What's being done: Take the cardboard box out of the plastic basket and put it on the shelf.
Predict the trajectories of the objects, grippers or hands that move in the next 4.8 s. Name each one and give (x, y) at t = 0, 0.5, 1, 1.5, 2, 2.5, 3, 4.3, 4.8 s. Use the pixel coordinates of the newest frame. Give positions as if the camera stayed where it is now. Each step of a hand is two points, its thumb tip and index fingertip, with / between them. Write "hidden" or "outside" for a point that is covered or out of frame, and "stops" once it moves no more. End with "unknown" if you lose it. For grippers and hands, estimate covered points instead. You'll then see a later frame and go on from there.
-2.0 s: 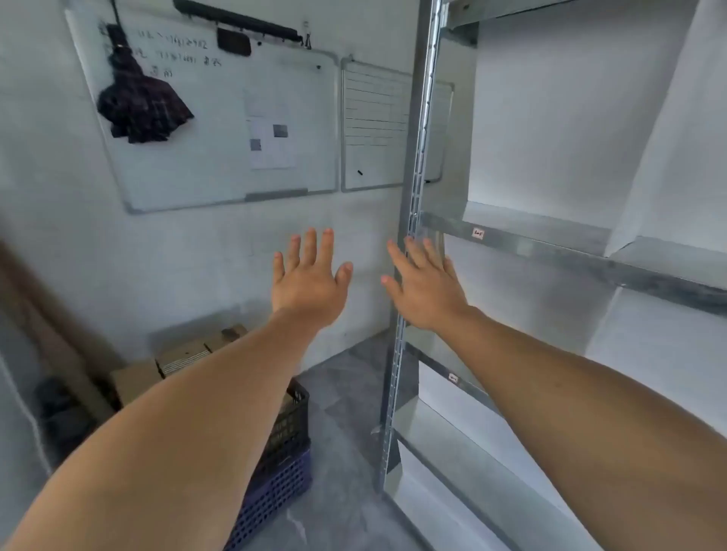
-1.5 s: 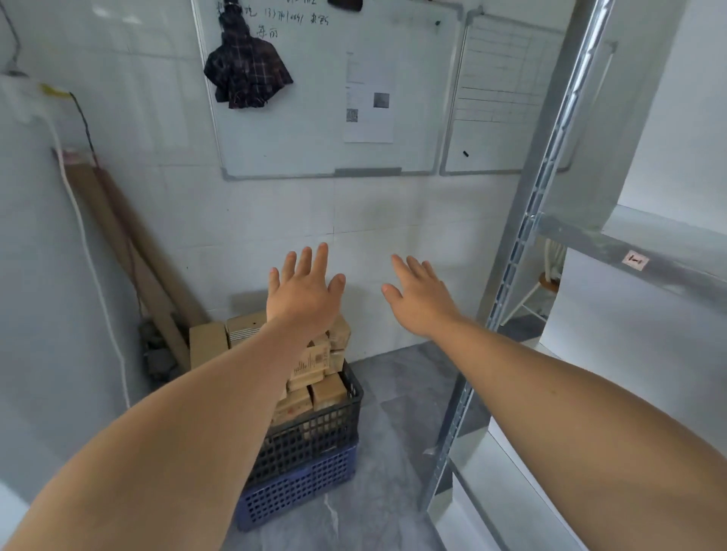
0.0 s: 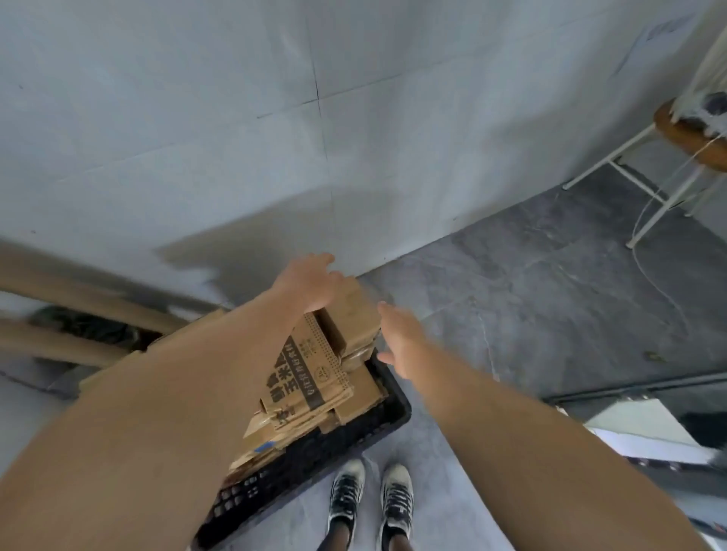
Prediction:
small cardboard box with blue-and-white label: (350, 317) (349, 323) (355, 320) (406, 283) (458, 307) (525, 403) (594, 514) hidden hidden
left hand: (338, 271)/(329, 253) (354, 272)/(343, 264) (355, 266)/(343, 275) (391, 221)/(385, 256) (418, 256)/(421, 281) (459, 384)/(444, 381) (529, 501)/(509, 480) unknown
right hand: (380, 305)/(390, 309) (376, 308)/(370, 315) (385, 304)/(376, 314) (454, 273)/(436, 282) (556, 308)/(505, 316) (651, 431)/(604, 418) outside/(714, 519) unknown

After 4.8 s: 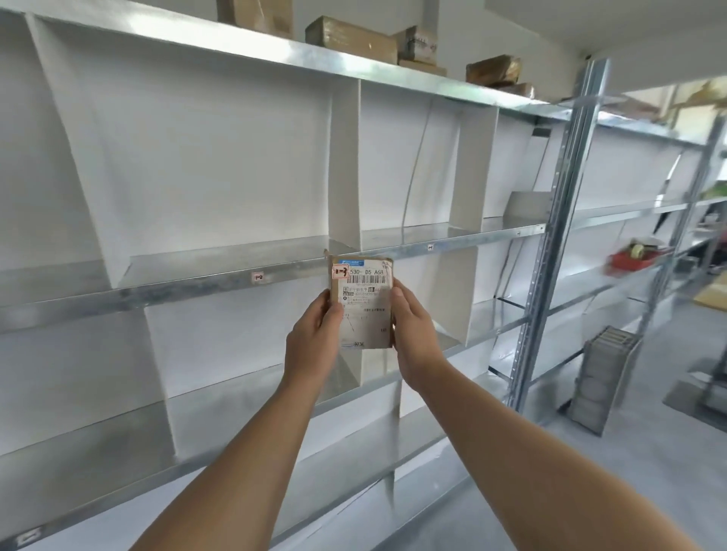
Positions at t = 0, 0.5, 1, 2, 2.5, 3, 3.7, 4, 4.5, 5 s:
small cardboard box with blue-and-white label: (362, 302) (411, 250) (404, 217) (387, 216) (376, 214) (373, 213) (378, 211) (378, 211) (378, 211) hidden
left hand: (337, 301)/(346, 286) (395, 247)/(397, 238) (395, 214)/(398, 210) (379, 220)/(379, 214) (369, 220)/(373, 212) (367, 216)/(364, 212) (384, 199)/(370, 186) (406, 194)/(393, 171) (362, 203)/(339, 168) (84, 390)/outside
right hand: (390, 292)/(375, 276) (431, 241)/(420, 240) (421, 212)/(410, 211) (389, 218)/(394, 214) (377, 217)/(383, 213) (376, 215)/(381, 209) (394, 206)/(400, 188) (402, 204)/(408, 177) (350, 217)/(348, 181) (112, 377)/(59, 292)

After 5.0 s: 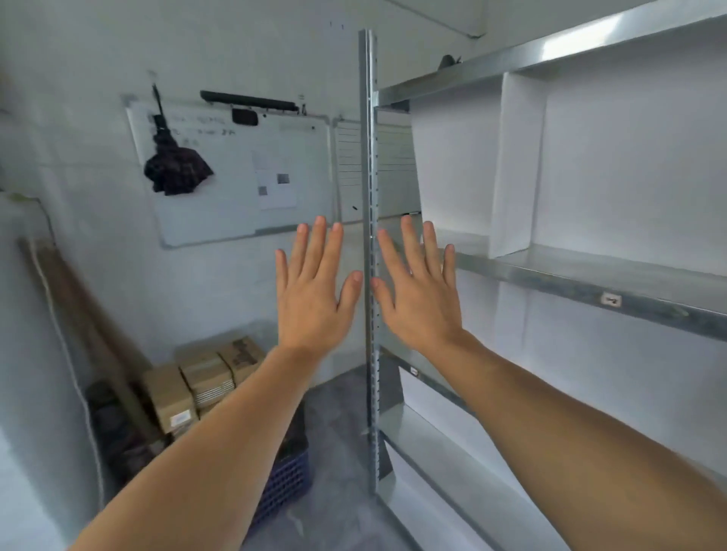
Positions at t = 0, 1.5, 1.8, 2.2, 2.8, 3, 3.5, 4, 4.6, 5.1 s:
printed cardboard box with 7786 label: (242, 358) (242, 358) (242, 358) (243, 350) (245, 364) (245, 363) (246, 345) (247, 312) (247, 308) (254, 308)
left hand: (353, 269)/(331, 224) (217, 312)/(206, 308) (224, 324)/(214, 327) (228, 335)/(225, 341) (229, 347)/(222, 359) (230, 343)/(227, 359) (228, 327)/(231, 340) (213, 304)/(228, 319) (213, 296)/(229, 310) (229, 293)/(237, 311)
right hand: (378, 277)/(386, 232) (230, 307)/(232, 296) (235, 313)/(239, 309) (249, 330)/(248, 337) (249, 343)/(251, 352) (251, 342)/(252, 352) (255, 323)/(257, 332) (266, 286)/(260, 301) (273, 283)/(264, 306) (270, 289)/(268, 304)

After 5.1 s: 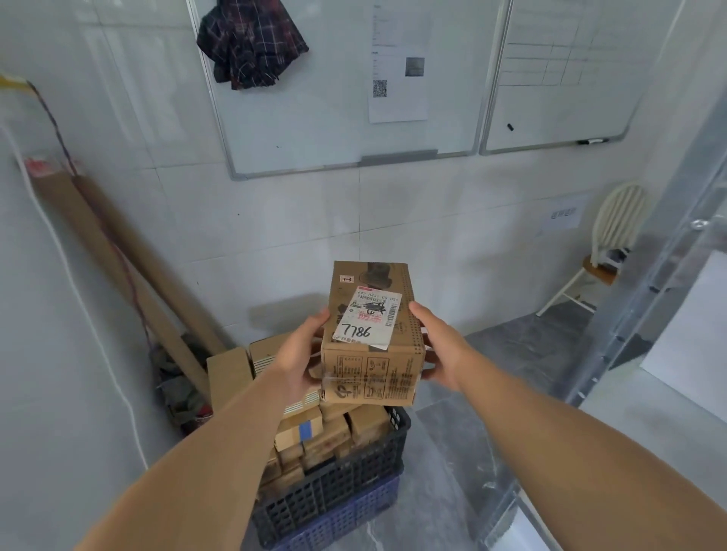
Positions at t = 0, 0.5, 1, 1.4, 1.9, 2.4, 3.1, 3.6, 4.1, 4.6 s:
printed cardboard box with 7786 label: (371, 332) (401, 350) (483, 407) outside hidden hidden hidden hidden hidden hidden
left hand: (331, 309)/(341, 334) (339, 375)/(363, 364) (394, 436)/(420, 397) outside unknown
right hand: (408, 305)/(398, 329) (451, 357)/(434, 346) (561, 445)/(530, 404) outside unknown

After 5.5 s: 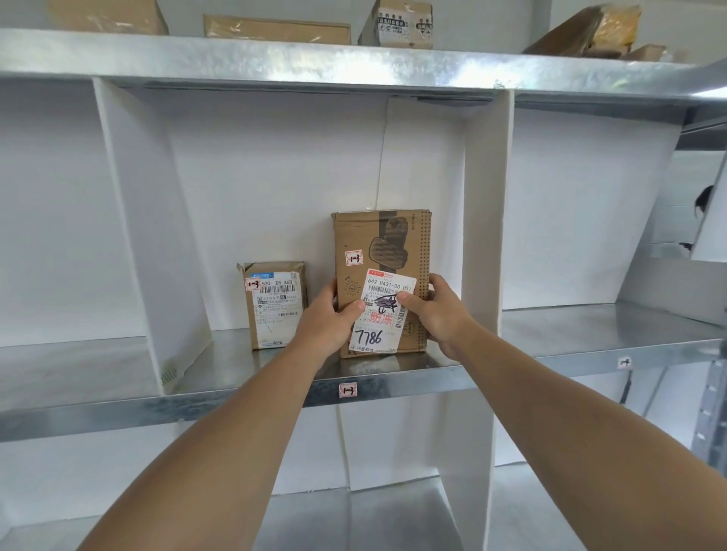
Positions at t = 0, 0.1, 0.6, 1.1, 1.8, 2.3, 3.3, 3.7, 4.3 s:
printed cardboard box with 7786 label: (382, 283) (382, 283) (387, 284) (398, 288) hidden hidden hidden hidden hidden
left hand: (362, 300)/(351, 282) (363, 298)/(351, 282) (349, 283)/(313, 260) (237, 322)/(199, 271) unknown
right hand: (398, 295)/(409, 278) (397, 294)/(414, 270) (403, 283)/(431, 228) (305, 319)/(312, 262) outside unknown

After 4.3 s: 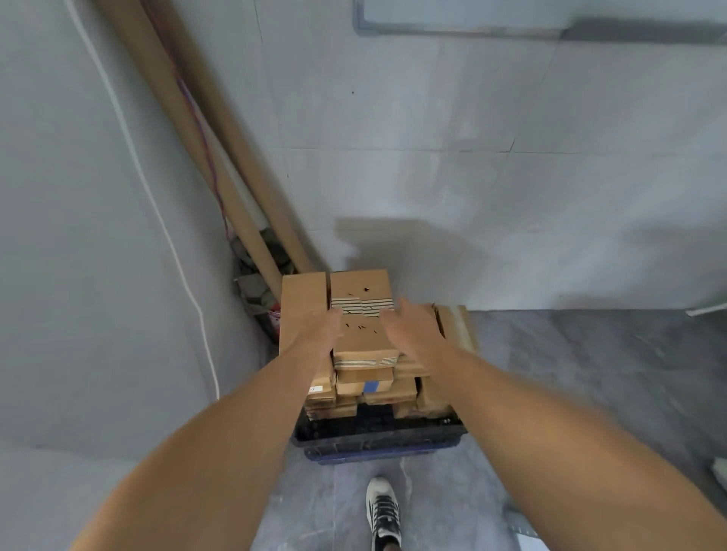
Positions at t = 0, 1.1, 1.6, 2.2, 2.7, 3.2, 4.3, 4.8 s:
cardboard box with green-striped tape: (362, 317) (361, 314) (371, 304) (393, 280) (409, 330) (452, 427) hidden hidden
left hand: (345, 312)/(350, 322) (347, 293)/(343, 310) (346, 281)/(352, 299) (337, 261)/(359, 284) (329, 286)/(372, 317) (379, 432)/(395, 434) unknown
right hand: (389, 311)/(388, 314) (388, 306)/(396, 305) (402, 293)/(410, 296) (459, 266)/(429, 284) (510, 313)/(471, 346) (572, 470)/(515, 466) unknown

